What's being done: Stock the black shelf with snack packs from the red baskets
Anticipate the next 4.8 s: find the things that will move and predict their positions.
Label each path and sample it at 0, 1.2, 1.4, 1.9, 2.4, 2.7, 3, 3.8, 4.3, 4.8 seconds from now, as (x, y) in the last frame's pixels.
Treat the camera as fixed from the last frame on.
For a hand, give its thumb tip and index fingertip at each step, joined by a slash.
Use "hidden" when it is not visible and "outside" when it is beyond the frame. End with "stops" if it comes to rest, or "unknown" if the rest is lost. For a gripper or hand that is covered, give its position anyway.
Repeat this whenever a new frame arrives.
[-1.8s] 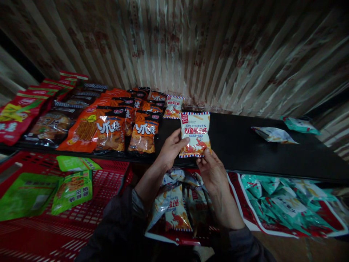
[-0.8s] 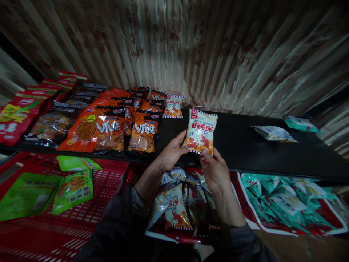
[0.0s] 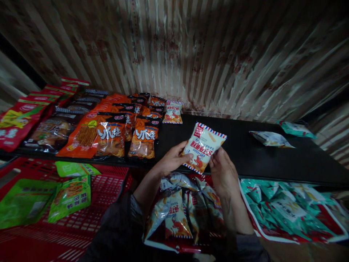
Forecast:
white shrimp snack pack with striped edges: (203, 148) (195, 142) (195, 143) (195, 144) (186, 131) (183, 128) (179, 122) (173, 120) stops
left hand: (198, 157)/(198, 145) (194, 150)/(186, 132) (192, 150)/(186, 133) (190, 150)/(184, 134) (178, 142)/(177, 129) (175, 141)/(172, 128) (176, 140)/(170, 125) (177, 144)/(174, 129) stops
right hand: (219, 148)/(216, 145) (203, 154)/(206, 144) (199, 156)/(204, 144) (199, 156)/(203, 146) (190, 144)/(193, 136) (187, 140)/(190, 133) (183, 131)/(186, 125) (179, 128)/(180, 124) (178, 128)/(179, 125) unknown

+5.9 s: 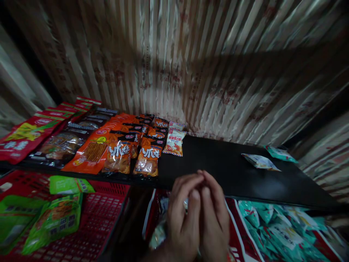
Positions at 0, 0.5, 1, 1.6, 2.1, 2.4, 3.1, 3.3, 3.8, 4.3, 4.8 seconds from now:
white shrimp snack pack with striped edges: (183, 203) (183, 203) (183, 203) (190, 202) (211, 202) (219, 181) (211, 181) (207, 181) (205, 187) (218, 172) (213, 173)

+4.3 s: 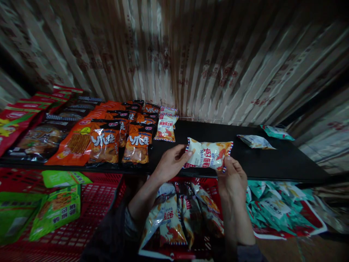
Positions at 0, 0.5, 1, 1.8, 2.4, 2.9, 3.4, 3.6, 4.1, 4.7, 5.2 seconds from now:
white shrimp snack pack with striped edges: (208, 155) (202, 157) (196, 161) (185, 157) (195, 175) (202, 164) (206, 163) (208, 162) (206, 160) (197, 151) (194, 148)
left hand: (194, 153)/(193, 153) (183, 147)/(182, 157) (180, 143)/(179, 152) (171, 136)/(167, 146) (189, 149)/(184, 156) (201, 163)/(197, 159) unknown
right hand: (225, 155)/(226, 159) (220, 155)/(220, 158) (217, 157)/(219, 166) (203, 162)/(206, 170) (201, 165)/(195, 157) (209, 156)/(205, 152) (215, 153)/(210, 153) (218, 152)/(213, 154) (217, 153)/(210, 152) (213, 155)/(206, 152) (202, 159)/(203, 152)

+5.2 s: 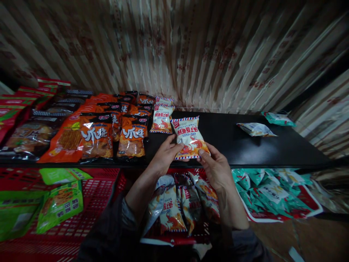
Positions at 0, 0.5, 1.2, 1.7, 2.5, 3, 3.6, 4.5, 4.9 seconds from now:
white shrimp snack pack with striped edges: (190, 138) (189, 134) (181, 136) (187, 163) (194, 168) (197, 166) (191, 155) (189, 148) (181, 142)
left hand: (186, 144)/(181, 135) (177, 139)/(170, 122) (163, 125)/(167, 128) (186, 142)/(186, 148) (190, 140)/(193, 151) (203, 159)/(202, 160) (192, 147)/(192, 147) (192, 145)/(188, 144) (184, 139)/(178, 139)
right hand: (199, 150)/(200, 142) (200, 152)/(200, 139) (185, 162)/(171, 157) (205, 147)/(203, 143) (207, 147)/(206, 146) (212, 146)/(210, 146) (203, 148)/(198, 144) (200, 148)/(202, 141) (184, 159)/(191, 140)

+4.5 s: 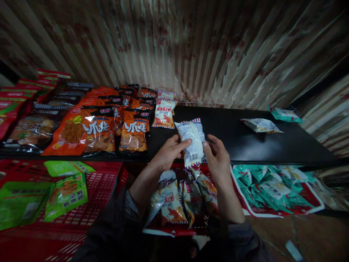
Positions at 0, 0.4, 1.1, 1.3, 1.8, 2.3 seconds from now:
white shrimp snack pack with striped edges: (192, 143) (184, 137) (192, 130) (176, 121) (164, 121) (164, 125)
left hand: (195, 140)/(191, 139) (187, 133)/(181, 134) (185, 141)/(186, 128) (172, 135)/(173, 118) (163, 135)/(165, 122) (162, 137)/(159, 124)
right hand: (203, 143)/(205, 137) (187, 153)/(193, 135) (193, 141)/(193, 136) (176, 135)/(178, 131) (167, 132)/(169, 132) (167, 134)/(171, 130)

